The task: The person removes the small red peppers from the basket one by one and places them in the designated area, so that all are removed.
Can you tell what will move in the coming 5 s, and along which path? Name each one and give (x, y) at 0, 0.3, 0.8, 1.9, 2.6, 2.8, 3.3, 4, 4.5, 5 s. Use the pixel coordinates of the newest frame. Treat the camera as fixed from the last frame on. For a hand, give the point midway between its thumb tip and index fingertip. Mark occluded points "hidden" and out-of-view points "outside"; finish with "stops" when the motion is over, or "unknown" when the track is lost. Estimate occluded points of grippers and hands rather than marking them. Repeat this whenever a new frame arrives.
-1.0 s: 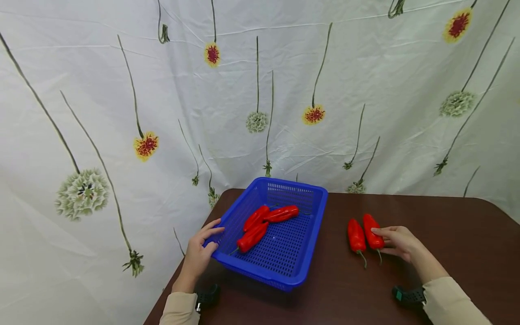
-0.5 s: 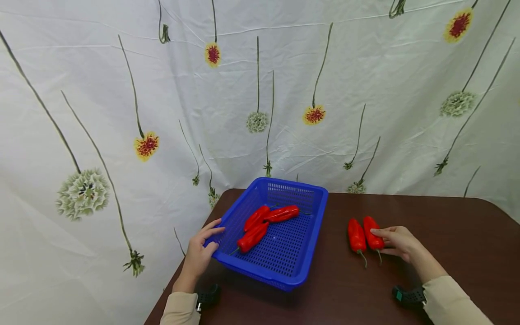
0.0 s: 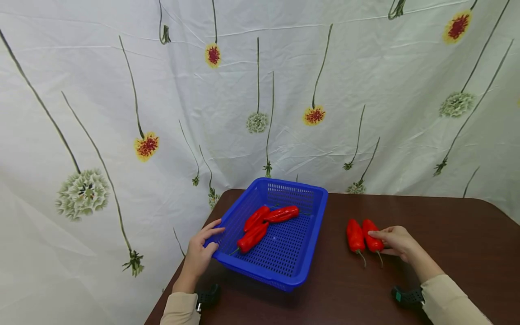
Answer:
right hand: (361, 234) (362, 235) (364, 235) (352, 209) (311, 191) (300, 190) (277, 193) (263, 201) (255, 209) (249, 216)

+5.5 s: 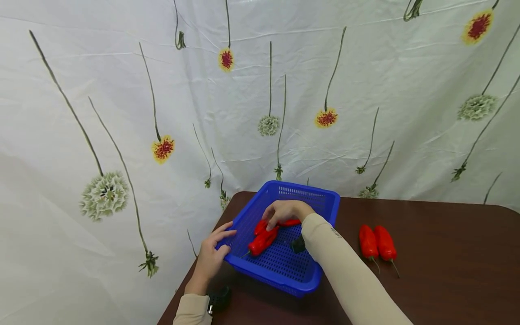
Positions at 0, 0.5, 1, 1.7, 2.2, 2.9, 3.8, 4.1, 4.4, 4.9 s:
red pepper: (263, 241) (263, 241) (264, 242) (264, 248) (265, 250) (266, 248) (276, 227) (278, 219) (280, 211) (295, 200)
right hand: (255, 224) (256, 229) (259, 235) (263, 243) (262, 245) (262, 242) (271, 225) (273, 219) (275, 212) (291, 203)

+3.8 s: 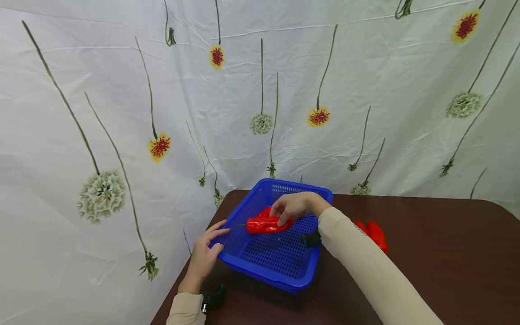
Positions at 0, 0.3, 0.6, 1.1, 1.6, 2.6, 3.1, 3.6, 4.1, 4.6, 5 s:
red pepper: (269, 225) (271, 216) (273, 209) (288, 198) (304, 197) (324, 202) (339, 206) (351, 211) (362, 216) (376, 221) (388, 227)
right hand: (265, 223) (266, 217) (269, 210) (284, 201) (300, 201) (318, 207) (331, 210) (343, 215) (353, 220) (366, 227) (378, 234)

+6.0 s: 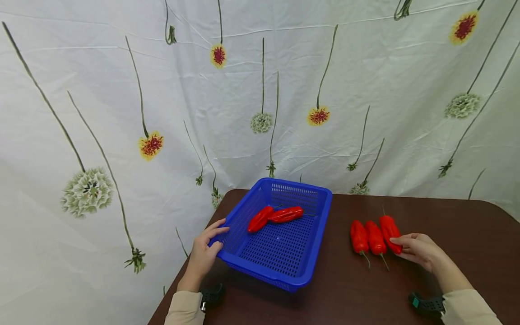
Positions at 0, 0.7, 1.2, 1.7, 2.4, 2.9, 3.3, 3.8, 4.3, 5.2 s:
right hand: (380, 240) (379, 244) (380, 244) (387, 243) (382, 229) (350, 209) (318, 194) (291, 193) (280, 196) (273, 207)

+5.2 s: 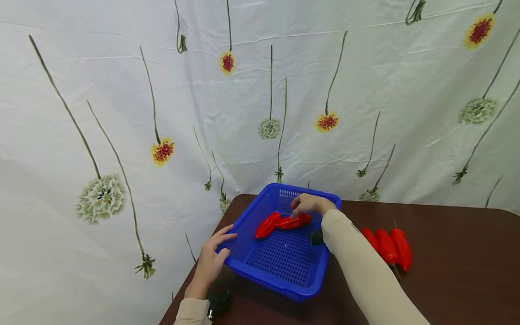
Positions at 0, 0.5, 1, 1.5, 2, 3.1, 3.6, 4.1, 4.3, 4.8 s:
red pepper: (293, 221) (294, 222) (294, 226) (295, 231) (294, 236) (278, 235) (275, 235) (279, 229) (282, 221) (287, 198)
right hand: (281, 212) (285, 215) (287, 221) (289, 226) (288, 231) (269, 232) (266, 231) (271, 227) (275, 219) (280, 198)

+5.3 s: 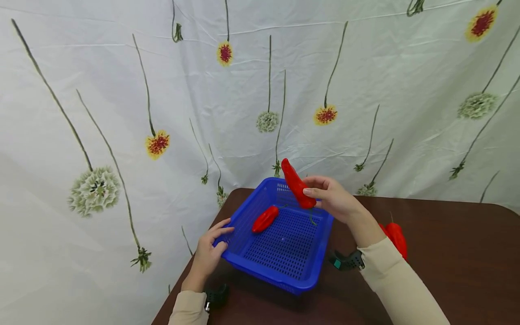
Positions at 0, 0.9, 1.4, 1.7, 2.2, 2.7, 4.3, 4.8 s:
red pepper: (297, 185) (326, 193) (340, 192) (356, 191) (377, 193) (394, 197) (413, 229) hidden
right hand: (291, 188) (319, 197) (332, 195) (348, 191) (370, 193) (386, 196) (403, 230) unknown

